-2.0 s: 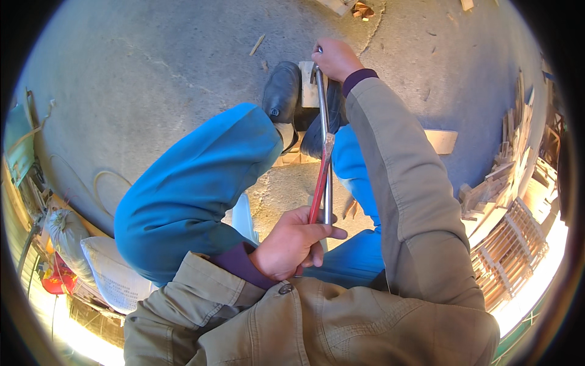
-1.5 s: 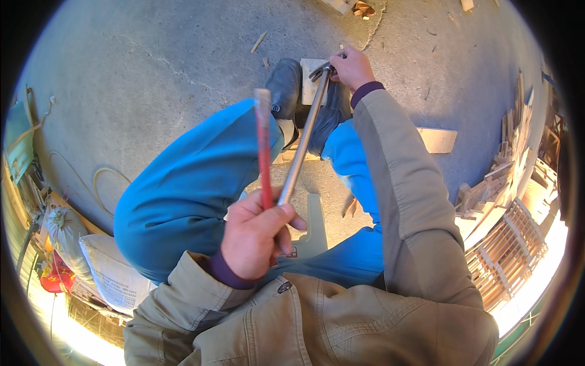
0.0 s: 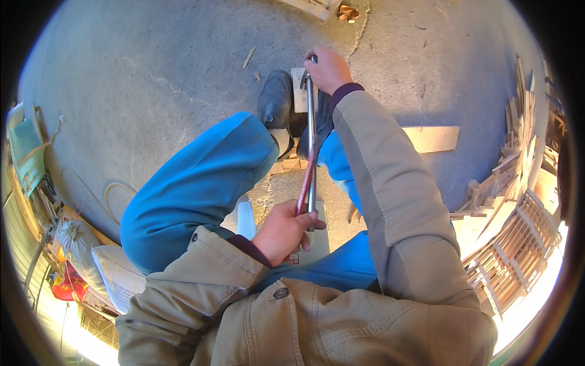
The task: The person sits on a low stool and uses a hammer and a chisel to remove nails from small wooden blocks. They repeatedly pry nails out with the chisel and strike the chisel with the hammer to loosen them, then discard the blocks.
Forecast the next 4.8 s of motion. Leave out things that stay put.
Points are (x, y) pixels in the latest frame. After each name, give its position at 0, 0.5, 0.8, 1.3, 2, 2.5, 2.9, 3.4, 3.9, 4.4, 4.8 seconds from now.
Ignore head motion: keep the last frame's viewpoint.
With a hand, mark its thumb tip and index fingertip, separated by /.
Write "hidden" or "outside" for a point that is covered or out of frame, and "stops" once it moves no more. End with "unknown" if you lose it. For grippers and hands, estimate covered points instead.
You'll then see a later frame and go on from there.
claw hammer with steel handle: (311, 133) (309, 132) (297, 134) (276, 102) (283, 118) (309, 134) (324, 123) (319, 122) (315, 118) (313, 120) (306, 121)
red chisel: (306, 183) (289, 177) (252, 154) (190, 78) (208, 108) (300, 198) (290, 210) (224, 211) (229, 210) (250, 133) (263, 78)
left hand: (315, 213)/(315, 215) (302, 213)/(306, 217) (271, 194)/(278, 196) (222, 104)/(232, 112) (228, 138)/(236, 135) (304, 213)/(307, 214) (307, 204)/(308, 204) (264, 186)/(266, 185) (276, 199)/(280, 194) (263, 158)/(268, 161) (252, 90)/(246, 90)
right hand: (307, 63)/(310, 60) (319, 66)/(320, 64) (327, 74)/(328, 73) (328, 90)/(327, 89) (312, 91)/(299, 95) (307, 103)/(298, 111) (318, 131)/(320, 143) (314, 169)/(321, 174) (306, 167)/(309, 174) (308, 169)/(310, 175) (302, 170)/(304, 177)

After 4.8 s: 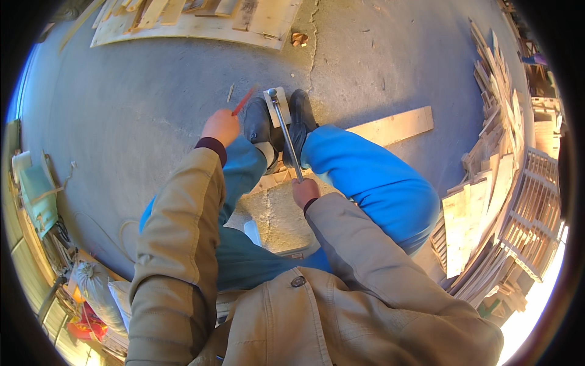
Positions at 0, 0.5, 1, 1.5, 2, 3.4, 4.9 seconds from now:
claw hammer with steel handle: (287, 137) (288, 140) (295, 140) (301, 121) (296, 117) (293, 121) (284, 91)
red chisel: (241, 104) (245, 103) (252, 103) (251, 96) (251, 93) (238, 94) (238, 94)
left hand: (236, 116)/(231, 118) (234, 112)/(233, 113) (239, 111)/(240, 109) (237, 102)/(237, 103) (235, 98)/(237, 98) (309, 131)/(316, 140) (304, 91)/(320, 91)
right hand: (293, 179)/(297, 187) (295, 183)/(298, 190) (301, 183)/(306, 189) (313, 166)/(322, 160) (312, 164)/(311, 153) (310, 134)/(298, 139) (289, 93)/(304, 79)

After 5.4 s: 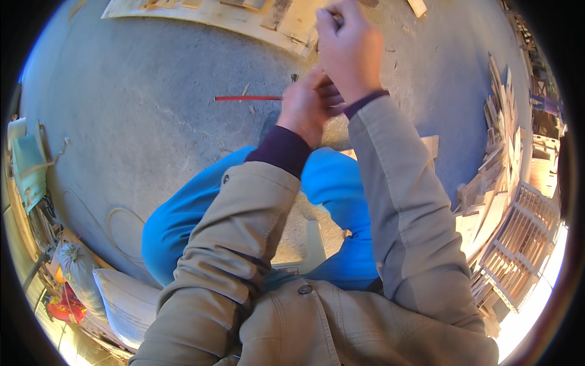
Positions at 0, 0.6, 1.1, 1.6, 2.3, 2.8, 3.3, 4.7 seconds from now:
claw hammer with steel handle: (313, 75) (309, 47) (307, 54) (306, 57) (308, 61) (312, 56) (310, 56) (420, 120)
red chisel: (250, 98) (250, 98) (261, 99) (262, 100) (262, 104) (237, 97) (242, 98) (201, 80)
small wooden block: (292, 109) (292, 109) (292, 109) (292, 109) (292, 109) (292, 109) (292, 109) (319, 101)
left hand: (317, 75)/(329, 78) (255, 81)/(251, 76) (252, 107)/(250, 92) (259, 110)/(259, 93) (258, 108)/(257, 105) (231, 106)/(228, 106) (236, 108)/(233, 109) (196, 101)/(194, 101)
right hand: (319, 12)/(330, 15) outside outside outside outside outside outside/(331, 3) (444, 78)/(424, 87)

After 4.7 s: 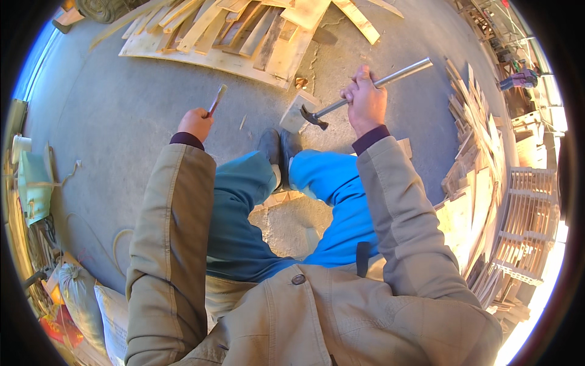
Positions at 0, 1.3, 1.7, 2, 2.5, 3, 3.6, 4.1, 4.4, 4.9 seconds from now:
claw hammer with steel handle: (358, 94) (395, 127) (420, 175) (407, 193) (419, 205) (433, 272) (430, 211) (407, 181) (430, 174) (393, 197)
small wooden block: (299, 112) (281, 142) (284, 149) (284, 146) (281, 153) (294, 198) (301, 211) (273, 223) (271, 203) (276, 185)
left hand: (211, 120)/(208, 121) (288, 152)/(286, 131) (292, 172)/(282, 151) (294, 179)/(278, 152) (294, 188)/(266, 156) (307, 231)/(306, 205) (308, 235)/(302, 218) (273, 279)/(295, 226) (283, 241)/(295, 210) (292, 219)/(276, 190)
right hand: (363, 64)/(355, 75) (435, 78)/(411, 98) (478, 142)/(456, 157) (465, 172)/(450, 184) (477, 181)/(457, 193) (471, 256)/(435, 253) (471, 156)/(451, 173) (447, 163)/(438, 172) (476, 160)/(463, 168) (364, 187)/(366, 180)

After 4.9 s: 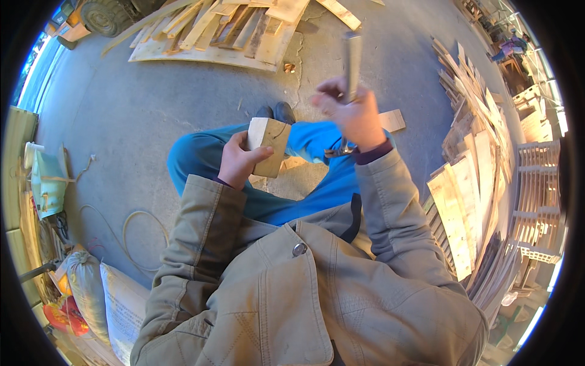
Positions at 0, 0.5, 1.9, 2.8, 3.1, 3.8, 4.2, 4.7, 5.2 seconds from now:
claw hammer with steel handle: (348, 105) (303, 121) (384, 100) (483, 154) (475, 128) (425, 135) (419, 131) (379, 131) (355, 145)
small wooden block: (268, 146) (252, 136) (254, 132) (246, 119) (245, 122) (303, 125) (360, 52) (382, 48) (382, 48)
left hand: (270, 148)/(259, 133) (259, 143)/(234, 124) (246, 129)/(254, 127) (230, 121)/(246, 113) (231, 121)/(247, 116) (304, 112)/(308, 118) (309, 88)/(309, 91) (322, 162)/(323, 140) (301, 159)/(300, 160)
right hand: (317, 96)/(320, 95) (274, 118)/(278, 121) (382, 71)/(385, 67) (499, 129)/(492, 124) (483, 107)/(473, 105) (429, 119)/(419, 126) (421, 115)/(411, 123) (399, 112)/(386, 120) (387, 110)/(381, 112)

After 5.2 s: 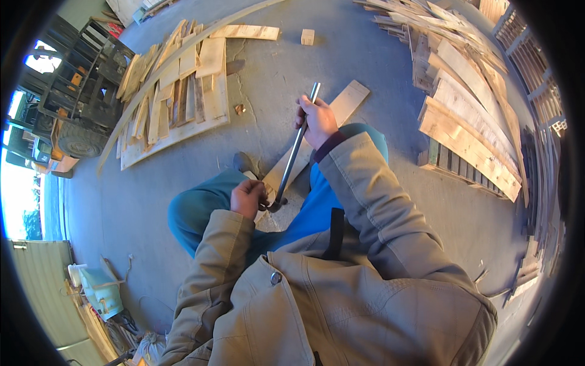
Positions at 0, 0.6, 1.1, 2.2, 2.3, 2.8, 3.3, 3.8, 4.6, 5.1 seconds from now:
claw hammer with steel handle: (297, 146) (312, 125) (276, 159) (293, 146) (291, 130) (350, 87) (360, 104) (356, 106) (344, 111) (333, 113)
long wooden plank: (300, 154) (300, 154) (300, 154) (300, 154) (300, 154) (300, 154) (300, 150) (297, 135) (305, 111) (305, 111)
left hand: (262, 185)/(264, 187) (266, 185)/(254, 172) (278, 181)/(276, 180) (242, 153)/(234, 141) (201, 154)/(190, 143) (228, 236)/(214, 244) (238, 235)/(229, 243) (234, 235)/(227, 240) (166, 190)/(166, 193) (259, 154)/(243, 157)
right hand: (302, 98)/(299, 104) (302, 99)/(304, 109) (277, 114)/(273, 126) (296, 146)/(299, 141) (302, 133)/(305, 127) (366, 97)/(370, 91) (372, 113)/(378, 105) (370, 115)/(375, 110) (360, 115)/(365, 113) (352, 116)/(356, 113)

